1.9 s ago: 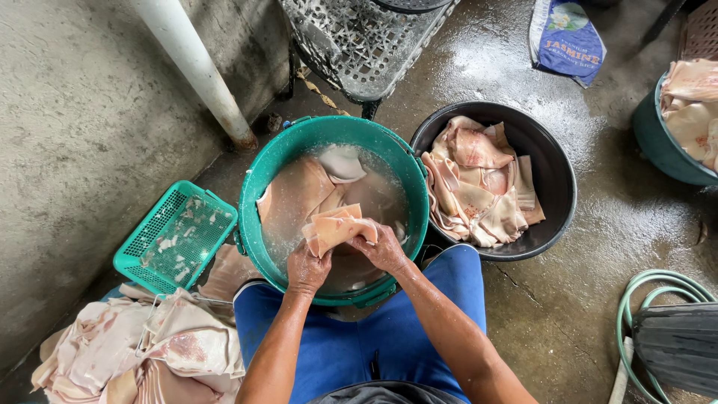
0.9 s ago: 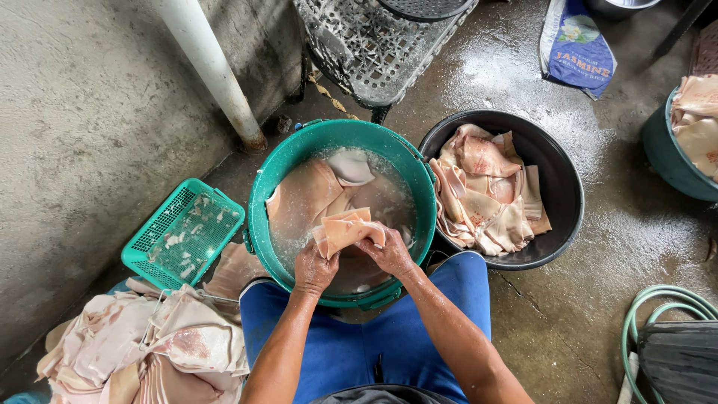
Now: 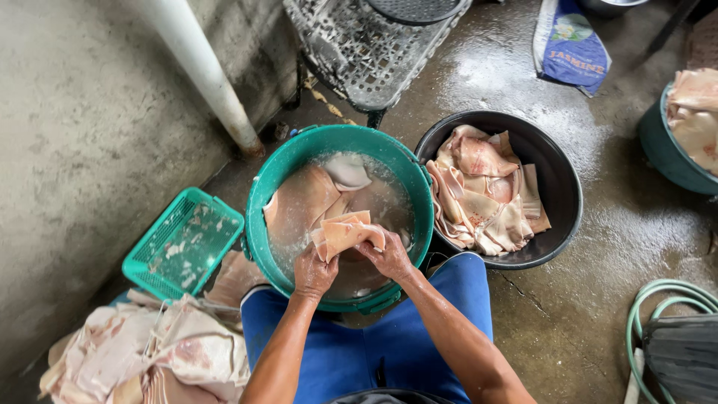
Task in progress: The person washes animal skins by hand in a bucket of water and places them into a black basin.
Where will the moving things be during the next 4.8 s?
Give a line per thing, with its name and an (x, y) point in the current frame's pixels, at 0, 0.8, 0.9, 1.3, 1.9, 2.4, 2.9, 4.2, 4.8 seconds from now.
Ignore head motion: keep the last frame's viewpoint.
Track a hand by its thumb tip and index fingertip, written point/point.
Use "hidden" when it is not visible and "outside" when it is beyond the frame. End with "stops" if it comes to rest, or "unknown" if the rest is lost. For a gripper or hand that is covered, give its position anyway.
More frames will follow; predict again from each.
folded bunch of pink pig skins: (346, 235) (381, 211) (395, 204) (475, 203) (535, 225) (520, 183) stops
stack of pink pig skin slabs: hidden hidden hidden hidden hidden hidden hidden (314, 242) (336, 219)
left hand: (338, 249)/(333, 237) (383, 223)/(383, 207) (398, 217)/(400, 200) (504, 182)/(500, 175) (543, 188)/(535, 187) (526, 164)/(497, 147) (498, 145)/(494, 111) (313, 266)/(284, 239) (310, 242)/(313, 241)
right hand: (357, 243)/(356, 229) (407, 227)/(412, 208) (428, 218)/(434, 199) (524, 191)/(528, 165) (564, 178)/(560, 171) (547, 159)/(553, 152) (500, 140)/(507, 130) (341, 261)/(338, 256) (336, 242)/(343, 217)

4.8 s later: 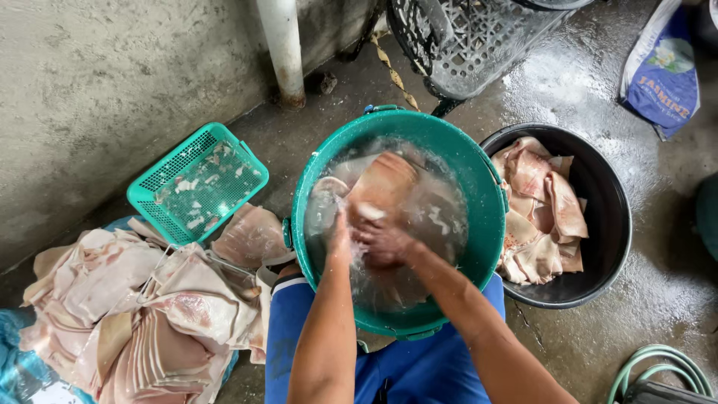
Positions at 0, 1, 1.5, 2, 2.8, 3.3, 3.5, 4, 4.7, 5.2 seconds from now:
stack of pink pig skin slabs: (379, 193) (368, 196) (355, 207) (366, 212) (384, 223) (386, 222) (385, 227) (384, 228) (375, 218) (387, 220)
left hand: (346, 211)/(346, 208) (389, 240)/(386, 237) (334, 212)/(349, 204) (363, 228)/(367, 227) (387, 242)/(382, 242) (397, 242)/(392, 234) (369, 247)/(359, 227) (366, 244)/(367, 237) (347, 225)/(337, 232) (345, 203)/(349, 206)
right hand: (373, 218)/(387, 193) (379, 203)/(384, 173) (366, 211)/(366, 201) (376, 221)/(365, 206) (346, 223)/(337, 199) (430, 189)/(432, 168) (429, 196)/(434, 188) (431, 185)/(435, 178) (391, 240)/(391, 239) (371, 286)/(370, 275)

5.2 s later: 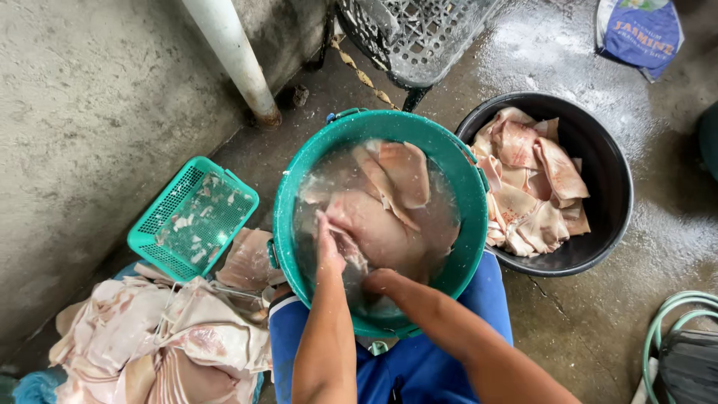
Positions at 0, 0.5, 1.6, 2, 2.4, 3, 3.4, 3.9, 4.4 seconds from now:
stack of pink pig skin slabs: (368, 228) (360, 230) (371, 227) (367, 231) (369, 231) (359, 222) (370, 228) (355, 215) (361, 230)
left hand: (323, 218)/(330, 220) (313, 228)/(334, 225) (353, 215)/(347, 218) (356, 220)/(342, 213) (345, 216)/(333, 218) (326, 217)/(339, 213) (351, 216)/(337, 214) (337, 225)/(333, 224) (347, 234)/(347, 234)
right hand: (361, 297)/(359, 286) (367, 262)/(359, 252) (393, 197)/(397, 195) (407, 215)/(409, 212) (425, 181)/(430, 172) (350, 214)/(364, 189) (391, 184)/(396, 176) (338, 241)/(341, 231) (365, 236)/(367, 210)

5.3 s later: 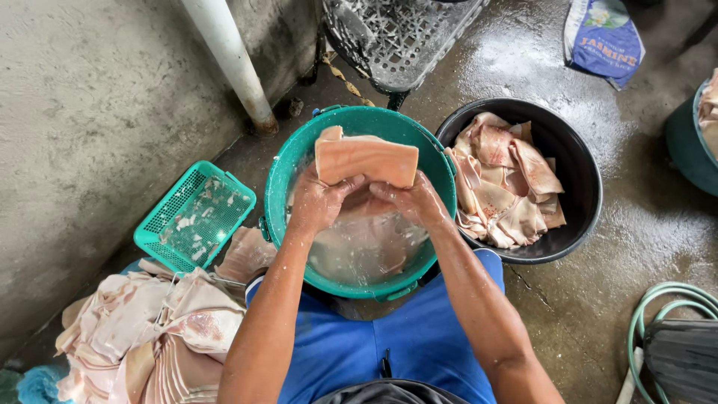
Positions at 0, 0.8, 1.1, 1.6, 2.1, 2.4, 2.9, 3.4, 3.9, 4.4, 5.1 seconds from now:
stack of pink pig skin slabs: (365, 165) (354, 216) (351, 227) (349, 230) (352, 231) (352, 232) (351, 231) (352, 232) (348, 234) (358, 201) (368, 193)
left hand: (362, 177)/(356, 159) (352, 232)/(347, 218) (350, 241)/(350, 229) (351, 244)/(354, 230) (350, 246)/(346, 235) (350, 246)/(345, 237) (349, 247)/(347, 237) (348, 248)/(348, 237) (346, 250)/(344, 241) (358, 223)/(347, 207) (367, 221)/(364, 204)
right hand: (373, 188)/(371, 174) (362, 229)/(362, 218) (363, 234)/(362, 225) (364, 236)/(364, 227) (365, 237)/(364, 229) (365, 237)/(363, 230) (366, 236)/(364, 230) (365, 236)/(364, 229) (366, 237)/(363, 230) (378, 214)/(374, 204) (393, 216)/(389, 205)

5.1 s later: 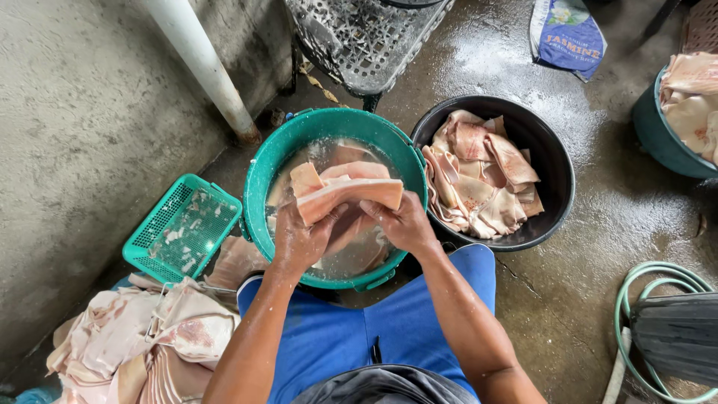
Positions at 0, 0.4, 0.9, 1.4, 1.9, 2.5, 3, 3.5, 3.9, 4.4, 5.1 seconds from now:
stack of pink pig skin slabs: (347, 193) (343, 191) (369, 196) (527, 180) (506, 221) (497, 217) (494, 223) stops
loose bunch of wet pig skins: hidden hidden hidden hidden hidden hidden hidden (344, 236) (339, 237) (362, 231) (332, 218)
left hand: (340, 214)/(337, 198) (343, 203)/(339, 190) (367, 200)/(369, 184) (540, 162)/(542, 150) (528, 199)/(531, 188) (503, 222)/(513, 189) (368, 205)/(360, 189) (332, 252)/(318, 231) (325, 246)/(312, 234) (330, 221)/(303, 238) (333, 242)/(331, 241)
right hand: (367, 210)/(363, 200) (359, 201)/(357, 190) (386, 205)/(384, 193) (541, 184)/(542, 174) (515, 226)/(521, 221) (505, 221)/(511, 221) (386, 208)/(392, 195) (344, 235)/(357, 230) (343, 236)/(343, 236) (398, 236)/(395, 232) (330, 227)/(327, 213)

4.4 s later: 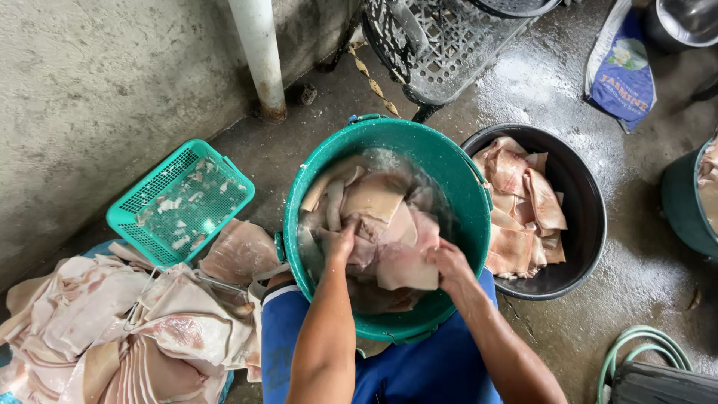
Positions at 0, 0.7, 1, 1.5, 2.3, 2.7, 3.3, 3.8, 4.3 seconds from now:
loose bunch of wet pig skins: (387, 233) (355, 212) (360, 230) (356, 226) (370, 218) (379, 220) (367, 229) (375, 220) (379, 219)
left hand: (355, 216)/(320, 226) (351, 235)/(347, 234) (330, 220)/(339, 223) (337, 228)/(328, 228) (336, 219)/(354, 224) (348, 220)/(356, 225) (356, 228)/(355, 231) (348, 229)/(352, 229) (354, 231)/(355, 235)
right hand: (426, 248)/(424, 243) (354, 222)/(353, 206) (385, 241)/(378, 218) (354, 247)/(360, 210) (380, 231)/(383, 233) (387, 207)/(389, 200) (363, 227)/(364, 212) (401, 211)/(397, 197) (425, 209)/(430, 192)

